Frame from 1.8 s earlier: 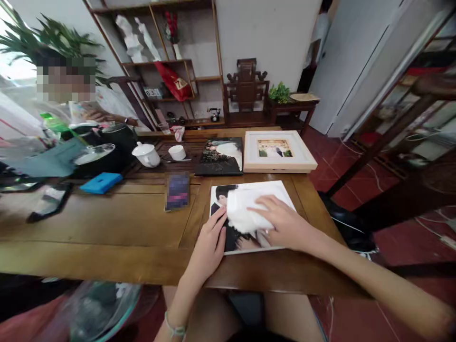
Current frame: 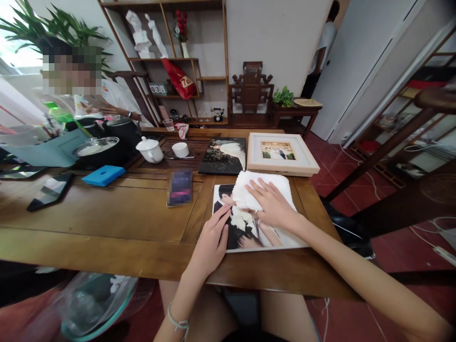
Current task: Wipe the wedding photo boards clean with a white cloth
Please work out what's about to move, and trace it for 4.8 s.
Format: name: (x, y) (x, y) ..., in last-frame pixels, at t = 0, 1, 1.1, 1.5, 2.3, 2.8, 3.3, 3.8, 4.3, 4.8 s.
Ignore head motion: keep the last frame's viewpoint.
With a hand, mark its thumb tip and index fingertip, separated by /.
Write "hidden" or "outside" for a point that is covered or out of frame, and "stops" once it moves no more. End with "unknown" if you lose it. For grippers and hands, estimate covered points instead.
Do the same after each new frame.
white cloth: (262, 192) (256, 215) (259, 237) (257, 217) (253, 193) (247, 189) (282, 223) (275, 193) (263, 238) (276, 204)
right hand: (255, 210)/(246, 187) (255, 241)/(241, 210) (254, 269)/(240, 228) (255, 242)/(242, 212) (248, 208)/(238, 194) (251, 208)/(233, 194) (289, 254)/(258, 225) (269, 210)/(259, 188) (277, 272)/(243, 233) (270, 226)/(259, 202)

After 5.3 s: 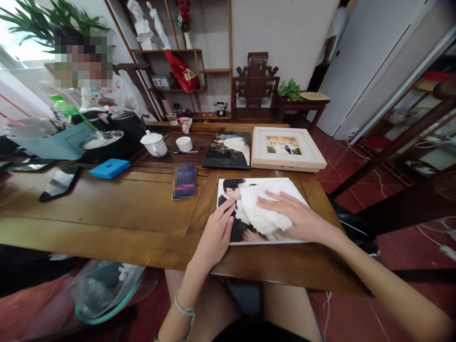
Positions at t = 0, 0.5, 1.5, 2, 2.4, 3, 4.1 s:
white cloth: (268, 208) (280, 226) (273, 245) (265, 190) (272, 242) (264, 225) (286, 202)
right hand: (285, 226)/(257, 205) (299, 251)/(261, 226) (297, 272)/(256, 246) (266, 207)/(245, 185) (271, 272)/(245, 234) (283, 253)/(250, 221) (281, 202)/(270, 192)

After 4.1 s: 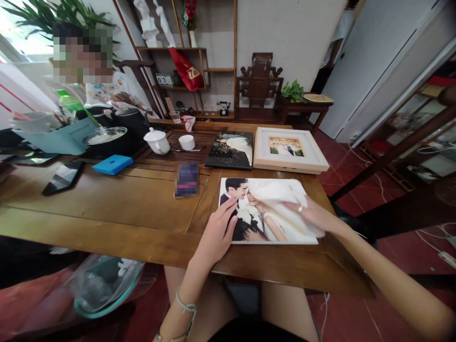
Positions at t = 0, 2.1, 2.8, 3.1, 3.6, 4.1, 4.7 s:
white cloth: (289, 203) (271, 188) (271, 200) (272, 202) (267, 235) (246, 185) (286, 187)
right hand: (283, 203)/(273, 193) (262, 189)/(255, 179) (276, 222)/(256, 199) (272, 225)/(256, 200) (271, 268)/(245, 231) (244, 198)/(231, 183) (283, 201)/(272, 184)

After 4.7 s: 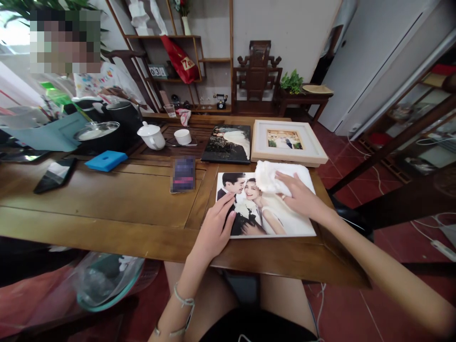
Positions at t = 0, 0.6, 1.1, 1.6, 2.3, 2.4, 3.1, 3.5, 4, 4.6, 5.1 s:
white cloth: (284, 180) (273, 186) (269, 220) (290, 212) (289, 206) (302, 207) (302, 207) (302, 207) (302, 207) (304, 206) (344, 176)
white wedding photo board with couple portrait: (261, 204) (261, 204) (259, 204) (251, 215) (180, 207) (188, 191) (192, 165) (213, 167) (252, 180) (221, 199) (235, 216)
left hand: (234, 213)/(238, 197) (231, 211)/(237, 196) (216, 201)/(206, 188) (224, 200)/(224, 194) (139, 218)/(140, 203) (150, 201)/(150, 188) (184, 187)/(174, 186) (227, 200)/(206, 187) (197, 182)/(186, 171) (173, 212)/(181, 206) (191, 217)/(196, 214)
right hand: (281, 195)/(269, 177) (266, 203)/(256, 181) (297, 243)/(259, 227) (308, 237)/(278, 217) (293, 228)/(280, 200) (265, 215)/(248, 194) (246, 249)/(240, 192) (244, 228)/(243, 197) (293, 190)/(287, 184) (303, 232)/(283, 203) (358, 175)/(349, 168)

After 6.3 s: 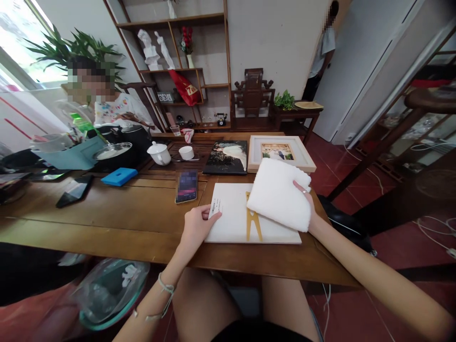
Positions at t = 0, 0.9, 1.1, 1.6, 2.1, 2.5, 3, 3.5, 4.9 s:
white cloth: (280, 194) (273, 184) (271, 186) (294, 172) (266, 189) (269, 186) (270, 213) (274, 232) (277, 230)
left hand: (221, 214)/(218, 211) (234, 204)/(237, 193) (234, 204)/(237, 192) (226, 207)/(232, 195) stops
right hand: (292, 183)/(281, 183) (284, 175)/(279, 174) (283, 175)/(276, 176) (297, 182)/(301, 177) (271, 206)/(260, 192) (280, 200)/(265, 187) (288, 235)/(264, 214) (282, 256)/(258, 227) (292, 258)/(261, 223)

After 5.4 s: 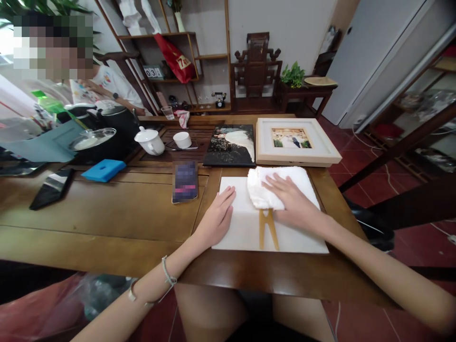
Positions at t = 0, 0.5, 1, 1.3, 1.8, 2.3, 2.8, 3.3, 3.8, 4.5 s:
white cloth: (281, 189) (265, 211) (265, 252) (269, 186) (261, 177) (301, 238) (295, 197) (288, 192) (301, 248) (278, 234)
right hand: (278, 209)/(260, 185) (277, 236)/(250, 212) (265, 279)/(244, 242) (271, 200)/(256, 189) (263, 190)/(253, 181) (309, 260)/(278, 235) (298, 220)/(277, 194) (299, 211)/(275, 190) (323, 274)/(280, 235) (289, 258)/(269, 225)

